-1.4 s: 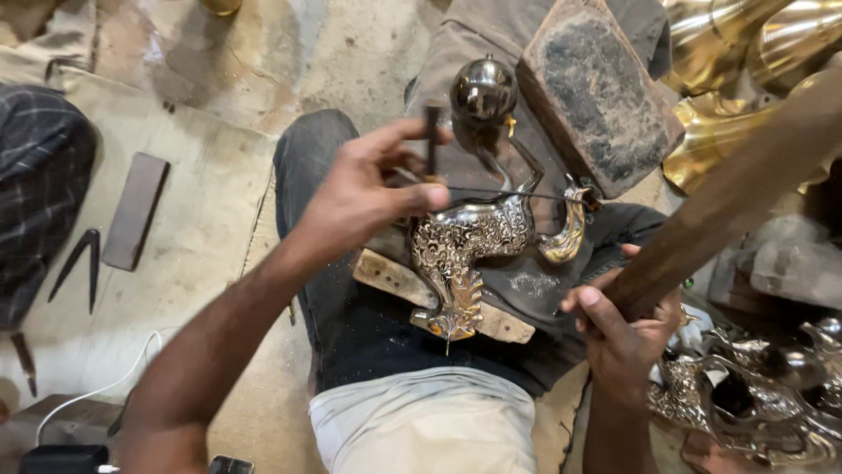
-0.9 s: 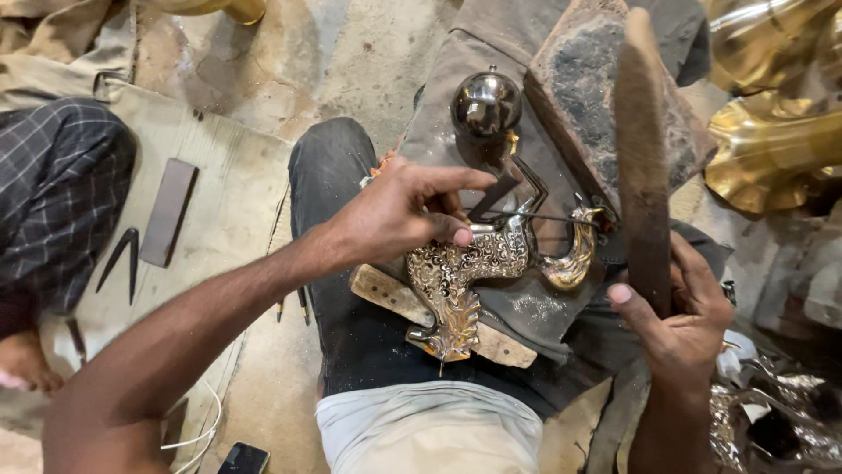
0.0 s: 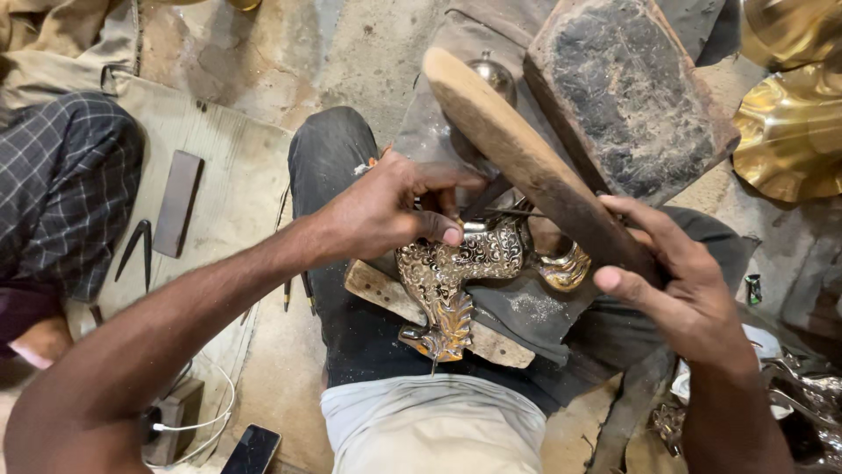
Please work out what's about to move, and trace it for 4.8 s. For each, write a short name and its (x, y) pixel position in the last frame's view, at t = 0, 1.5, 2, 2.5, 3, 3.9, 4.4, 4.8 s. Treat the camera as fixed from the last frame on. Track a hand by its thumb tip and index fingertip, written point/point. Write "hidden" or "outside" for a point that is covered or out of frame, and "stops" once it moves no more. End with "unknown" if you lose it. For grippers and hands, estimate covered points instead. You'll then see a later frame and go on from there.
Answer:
wooden mallet stick: (546, 169) (685, 132) (664, 153) (622, 149) (632, 148) (636, 132) (626, 113) (564, 150)
small dark engraving chisel: (483, 200) (486, 197) (487, 196) (489, 195) (490, 194) (486, 178) (496, 181) (496, 183)
left hand: (461, 239)/(486, 183) (461, 236)/(488, 180) (462, 234)/(489, 179) (462, 235)/(492, 180) (464, 233)/(494, 177) (471, 225)/(499, 163) (479, 222)/(505, 162) (483, 223)/(507, 166)
right hand: (608, 278)/(618, 208) (677, 254)/(709, 187) (676, 254)/(693, 186) (656, 256)/(668, 187) (650, 266)/(672, 196) (671, 273)/(697, 203) (707, 249)/(742, 169) (636, 269)/(652, 185)

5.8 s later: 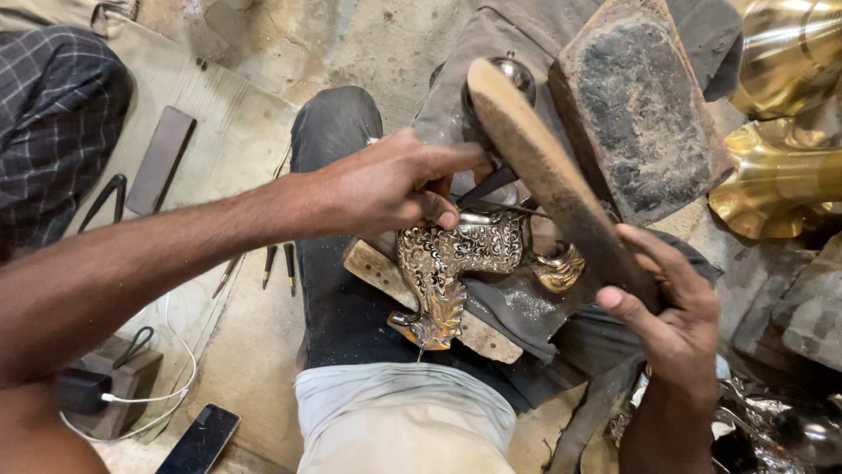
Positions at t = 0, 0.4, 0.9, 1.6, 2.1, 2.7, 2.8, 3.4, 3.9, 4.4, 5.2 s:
wooden mallet stick: (559, 182) (676, 145) (633, 166) (575, 183) (610, 195) (605, 225) (675, 213) (625, 211) (683, 232) (801, 215) (631, 209)
small dark engraving chisel: (484, 187) (481, 188) (490, 187) (499, 191) (509, 200) (510, 210) (519, 210) (532, 215) (533, 214) (533, 213) (527, 215)
left hand: (467, 218)/(500, 162) (463, 221)/(491, 169) (462, 220)/(497, 170) (474, 227)/(510, 177) (478, 231)/(527, 182) (483, 236)/(558, 182) (480, 237)/(541, 191) (493, 241)/(557, 185) (494, 241)/(557, 194) (491, 241)/(557, 186) (500, 247)/(568, 192)
right hand: (596, 294)/(623, 232) (642, 290)/(686, 228) (643, 287)/(682, 226) (600, 291)/(635, 229) (633, 320)/(674, 264) (612, 342)/(658, 290) (646, 350)/(702, 299) (638, 341)/(695, 288) (659, 344)/(714, 287) (698, 355)/(812, 303) (670, 335)/(726, 270)

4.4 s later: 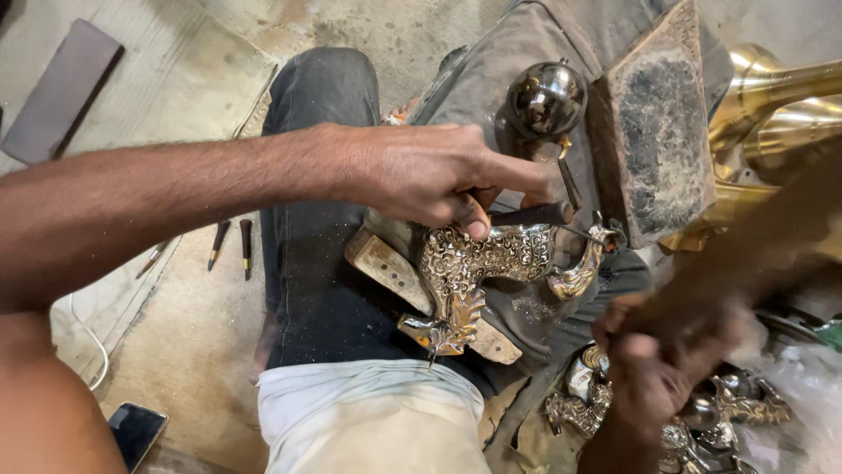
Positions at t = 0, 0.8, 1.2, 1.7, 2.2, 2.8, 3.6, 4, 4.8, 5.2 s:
wooden mallet stick: (743, 244) (600, 219) (667, 207) (623, 206) (602, 206) (638, 205) (619, 206) (728, 242) (688, 190) (658, 190)
small dark engraving chisel: (528, 216) (525, 219) (522, 224) (523, 226) (524, 225) (526, 224) (529, 220) (529, 221) (520, 173) (497, 187)
left hand: (484, 239)/(552, 193) (496, 248)/(565, 201) (486, 243)/(559, 209) (492, 242)/(554, 216) (494, 243)/(569, 211) (484, 240)/(552, 209) (495, 248)/(575, 211) (482, 240)/(559, 198) (490, 205)/(548, 157) (467, 220)/(505, 170)
right hand: (650, 353)/(740, 315) (623, 333)/(671, 281) (634, 357)/(689, 305) (627, 327)/(691, 290) (618, 325)/(673, 284) (625, 333)/(677, 288) (629, 331)/(684, 287) (643, 336)/(724, 290) (635, 326)/(686, 288) (668, 323)/(735, 286)

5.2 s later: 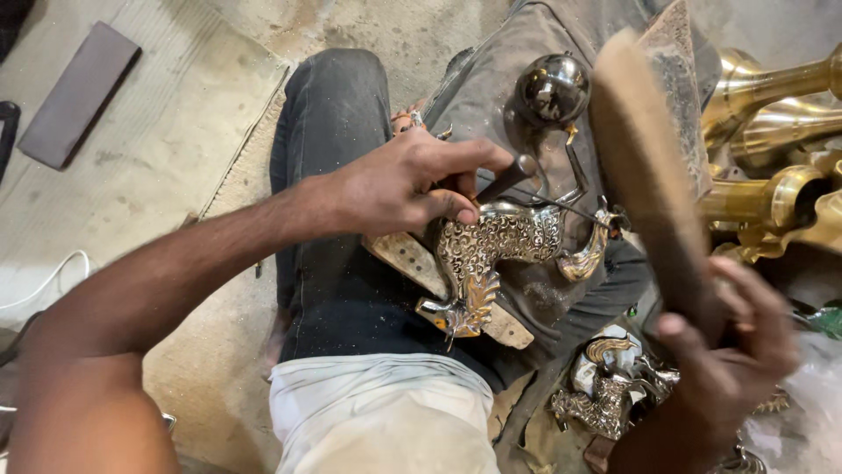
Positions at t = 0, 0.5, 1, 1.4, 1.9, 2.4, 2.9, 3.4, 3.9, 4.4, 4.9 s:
wooden mallet stick: (654, 184) (579, 177) (751, 271) (736, 275) (730, 270) (648, 106) (461, 135) (484, 160) (473, 152) (468, 161) (643, 175)
small dark engraving chisel: (503, 182) (502, 185) (422, 158) (405, 154) (413, 188) (406, 209) (404, 219) (405, 224) (399, 217) (398, 218) (387, 220)
left hand: (474, 215)/(510, 164) (474, 202)/(518, 164) (438, 207)/(433, 150) (429, 203)/(418, 144) (439, 228)/(428, 182) (431, 231)/(413, 197) (429, 240)/(409, 211) (425, 237)/(407, 220) (423, 234)/(402, 205) (418, 236)/(400, 210) (418, 250)/(400, 213)
right hand: (668, 311)/(731, 273) (636, 305)/(682, 253) (683, 277)/(719, 253) (658, 274)/(699, 263) (656, 269)/(681, 264) (628, 175)/(650, 128) (596, 138)/(573, 58) (603, 133)/(596, 91) (608, 139)/(596, 89) (602, 156)/(598, 106) (607, 243)/(656, 221)

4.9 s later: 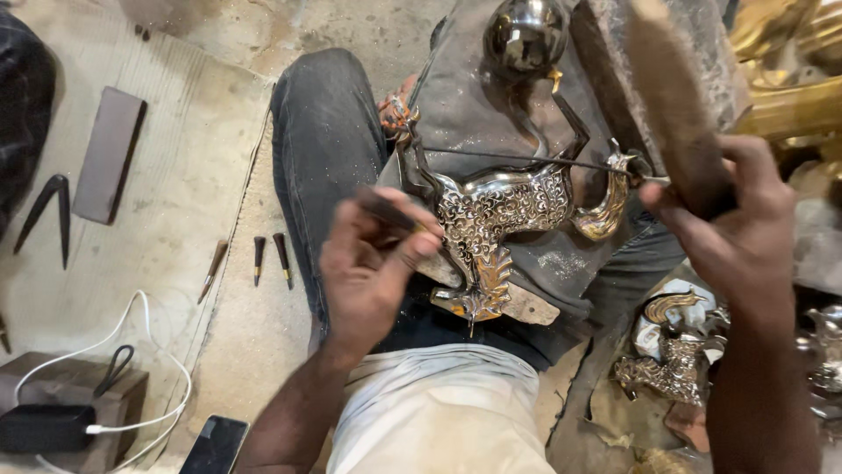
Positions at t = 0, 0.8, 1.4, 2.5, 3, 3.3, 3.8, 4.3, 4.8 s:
wooden mallet stick: (678, 105) (527, 147) (534, 154) (756, 221) (733, 195) (701, 197) (717, 194) (752, 196) (611, 159)
small dark engraving chisel: (392, 213) (477, 221) (487, 219) (530, 198) (538, 207) (533, 200) (527, 200) (523, 194) (523, 192)
left hand: (430, 237)/(403, 203) (465, 238)/(477, 191) (469, 237)/(486, 187) (502, 214)/(562, 171) (502, 219)/(567, 181) (484, 204)/(559, 169) (481, 202)/(549, 173) (470, 199)/(541, 160) (475, 197)/(543, 158)
right hand: (645, 191)/(702, 155) (622, 161)/(631, 131) (626, 181)/(623, 159) (607, 265)/(634, 252) (659, 312)/(733, 259) (651, 304)/(721, 247) (671, 306)/(723, 255) (665, 302)/(734, 237) (637, 294)/(706, 235)

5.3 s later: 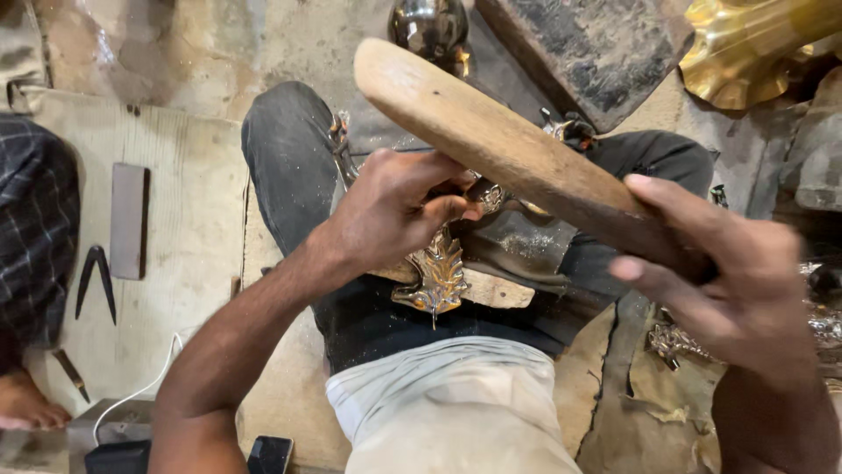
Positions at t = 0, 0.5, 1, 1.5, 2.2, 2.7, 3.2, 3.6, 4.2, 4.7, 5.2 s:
wooden mallet stick: (526, 158) (785, 128) (689, 128) (669, 131) (562, 127) (564, 125) (691, 103) (795, 112) (794, 125) (827, 130) (709, 129)
small dark engraving chisel: (475, 191) (492, 176) (500, 178) (504, 177) (507, 178) (507, 179) (497, 172) (500, 167) (502, 168) stops
left hand: (465, 200)/(483, 172) (465, 197)/(498, 147) (478, 198)/(506, 147) (480, 198)/(512, 145) (486, 197)/(522, 145) (489, 199)/(524, 141) (460, 189)/(500, 136) (473, 192)/(503, 133) (470, 189)/(509, 133) (489, 193)/(513, 136) (486, 190)/(517, 136)
right hand: (613, 279)/(637, 194) (681, 239)/(697, 208) (671, 247)/(738, 170) (666, 261)/(723, 185) (647, 265)/(688, 188) (646, 262)/(693, 185) (683, 241)/(767, 157) (733, 234)/(782, 158) (684, 235)/(807, 146) (737, 252)/(797, 195) (688, 255)/(748, 176)

